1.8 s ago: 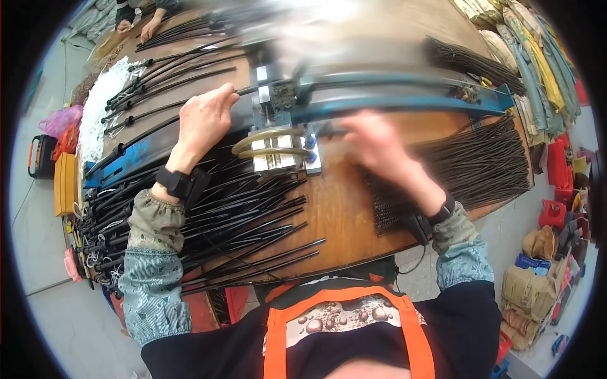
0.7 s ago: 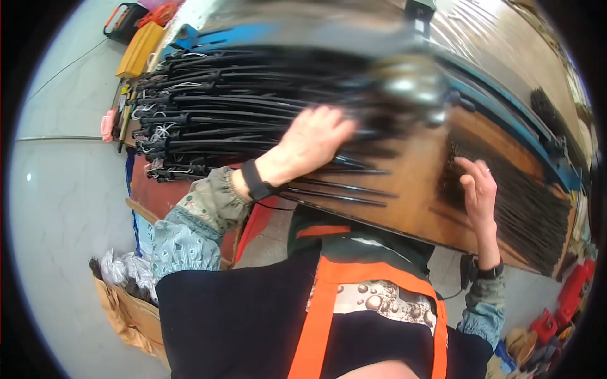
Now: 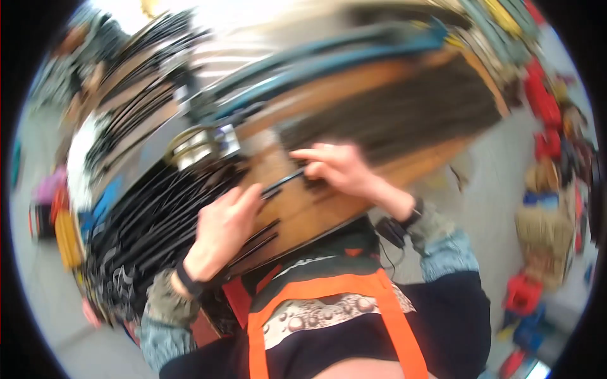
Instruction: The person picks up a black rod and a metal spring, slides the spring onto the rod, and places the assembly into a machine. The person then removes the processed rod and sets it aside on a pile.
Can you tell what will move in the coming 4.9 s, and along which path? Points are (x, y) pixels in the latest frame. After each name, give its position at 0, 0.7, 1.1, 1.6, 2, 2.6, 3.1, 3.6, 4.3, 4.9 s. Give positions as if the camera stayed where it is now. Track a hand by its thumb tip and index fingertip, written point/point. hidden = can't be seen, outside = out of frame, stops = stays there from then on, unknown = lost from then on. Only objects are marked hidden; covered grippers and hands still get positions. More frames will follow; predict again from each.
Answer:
black rod: (223, 216) (237, 159) (259, 97) (191, 107) (171, 154) (152, 153) (75, 196) (90, 198) (129, 153) (131, 155)
long metal spring: (365, 147) (388, 139) (406, 102) (362, 98) (320, 113) (283, 89) (144, 67) (148, 95) hidden hidden
left hand: (260, 204)/(260, 190) (278, 158)/(289, 142) (286, 101)/(303, 85) (234, 108)/(254, 88) (207, 144)/(220, 122) (177, 146)/(181, 123) (83, 176)/(79, 171) (100, 178)/(96, 174) (183, 111)/(175, 117) (181, 116)/(177, 118)
right hand: (311, 167)/(298, 152) (328, 154)/(329, 121) (380, 95)/(392, 72) (348, 105)/(343, 96) (320, 112)/(320, 108) (307, 99)/(303, 86) (178, 98)/(180, 96) (187, 99)/(193, 92) (310, 47)/(314, 44) (297, 68)/(283, 56)

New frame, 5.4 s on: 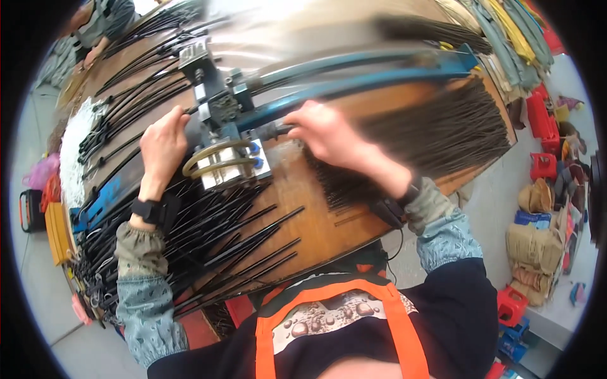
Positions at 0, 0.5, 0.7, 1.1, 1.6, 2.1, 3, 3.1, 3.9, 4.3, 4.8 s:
black rod: (147, 139) (131, 146) hidden hidden hidden hidden hidden hidden hidden hidden hidden
black rod: hidden hidden hidden (170, 226) (223, 216) (234, 124) (296, 99) (294, 109) (143, 174) (189, 192) (187, 202)
long metal spring: hidden hidden hidden hidden (384, 160) (404, 98) (442, 112) (437, 125) (335, 136) (369, 154) (358, 147)
left hand: (188, 113)/(183, 113) (155, 125)/(152, 116) (195, 194)/(188, 188) (218, 201)/(214, 193) (268, 204)/(271, 189) (271, 129)/(289, 106) (339, 117)/(355, 100) (326, 115)/(344, 98) (230, 153)/(257, 129) (227, 187)/(232, 168) (217, 191)/(208, 192)
right hand: (291, 129)/(292, 117) (327, 136)/(344, 124) (325, 138)/(341, 125) (329, 149)/(338, 142) (324, 182)/(319, 165) (376, 106)/(388, 82) (431, 94)/(439, 88) (403, 103)/(410, 91) (346, 127)/(344, 133) (308, 150)/(310, 149) (337, 157)/(337, 142)

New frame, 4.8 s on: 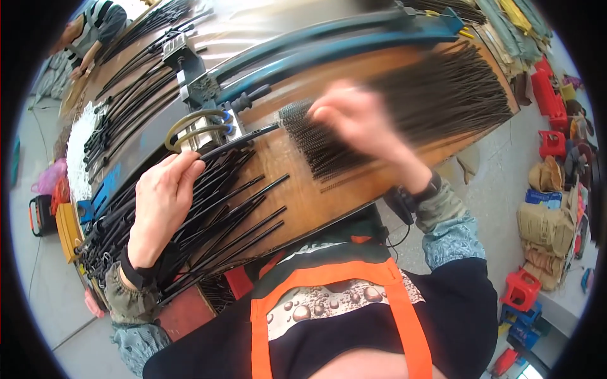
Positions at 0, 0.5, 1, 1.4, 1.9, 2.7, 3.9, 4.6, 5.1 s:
black rod: (171, 177) (181, 171) (71, 180) (85, 196) (101, 177) (126, 144) (119, 141) hidden hidden
long metal spring: (332, 111) (330, 104) (150, 36) (134, 76) hidden hidden hidden hidden hidden
left hand: (197, 165)/(190, 167) (185, 168)/(189, 153) (73, 173)/(68, 159) (89, 191)/(83, 180) (111, 165)/(110, 152) (169, 110)/(165, 106) (157, 107)/(153, 103) (157, 170)/(154, 172) (150, 192)/(149, 183)
right hand: (310, 123)/(310, 109) (309, 100)/(300, 89) (184, 69)/(183, 65) (158, 89)/(159, 84) (278, 31)/(277, 32) (300, 36)/(304, 35) (285, 117)/(292, 110) (301, 100)/(303, 99) (301, 123)/(303, 118)

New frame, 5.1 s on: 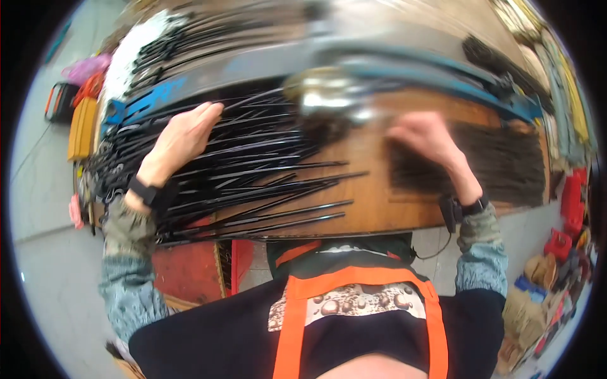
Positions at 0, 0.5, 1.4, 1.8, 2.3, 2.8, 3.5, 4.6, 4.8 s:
black rod: (194, 121) (290, 148) (390, 69) (439, 84) (441, 77) (421, 77) (356, 49) (150, 46) (134, 84)
long metal spring: (451, 140) (448, 157) (491, 131) (502, 151) (511, 137) (505, 139) (464, 120) outside outside
left hand: (212, 121)/(216, 112) (313, 155)/(325, 143) (413, 94)/(424, 88) (452, 105)/(460, 100) (454, 97)/(464, 93) (433, 97)/(445, 93) (367, 64)/(387, 55) (170, 34)/(169, 22) (146, 74)/(144, 63)
right hand: (395, 130)/(396, 127) (400, 151)/(400, 140) (478, 117)/(483, 107) (489, 119)/(493, 114) (514, 121)/(515, 126) (504, 125)/(504, 131) (462, 122)/(462, 117) (328, 35)/(323, 29) (304, 36)/(301, 31)

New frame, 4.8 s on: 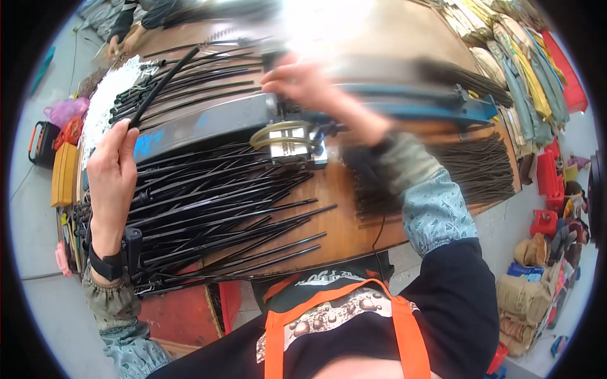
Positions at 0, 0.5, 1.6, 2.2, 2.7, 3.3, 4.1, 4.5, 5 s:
black rod: (120, 140) (126, 141) (182, 119) (203, 109) (180, 108) hidden hidden hidden hidden
black rod: hidden hidden hidden hidden hidden (203, 201) (305, 172) (332, 106) (311, 100)
long metal spring: hidden hidden hidden hidden hidden hidden (413, 184) (440, 139) (436, 136)
left hand: (131, 131)/(128, 120) (138, 131)/(134, 122) (249, 97)/(243, 99) (245, 98)/(239, 98) (206, 92)/(208, 89) (260, 186)/(252, 185) (337, 179)/(336, 173) (354, 125)/(377, 112) (341, 118)/(360, 107)
right hand: (265, 87)/(263, 81) (306, 75)/(301, 76) (394, 90)/(391, 85) (339, 133)/(338, 123) (371, 139)/(374, 135) (359, 165)/(358, 159) (363, 180)/(370, 159) (422, 129)/(434, 113) (413, 139)/(421, 124)

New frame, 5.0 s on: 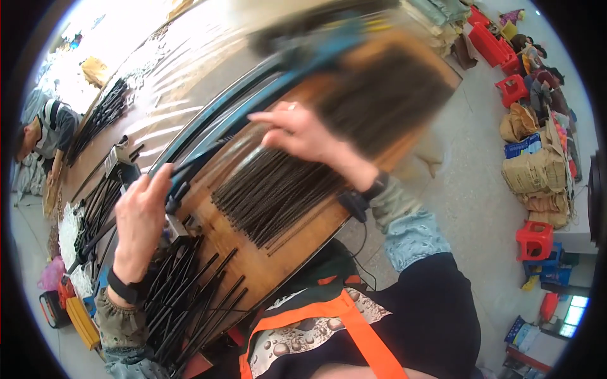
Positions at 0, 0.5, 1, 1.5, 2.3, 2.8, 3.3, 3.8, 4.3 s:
black rod: (138, 201) (125, 239) (129, 251) (125, 260) (79, 295) (85, 290) (101, 261) (105, 250) (103, 251)
long metal spring: (270, 121) (225, 155) (215, 172) (206, 169) (78, 183) (82, 185) hidden hidden hidden
left hand: (174, 186)/(179, 165) (153, 217)/(154, 197) (154, 240)/(150, 218) (153, 245)/(150, 224) (81, 290)/(73, 279) (88, 282)/(79, 271) (123, 222)/(119, 213) (131, 207)/(126, 208) (135, 203)/(129, 199)
right hand: (247, 147)/(240, 128) (222, 157)/(222, 151) (213, 186)/(219, 183) (224, 178)/(215, 171) (122, 194)/(121, 189) (125, 203)/(125, 199) (220, 97)/(218, 97) stops

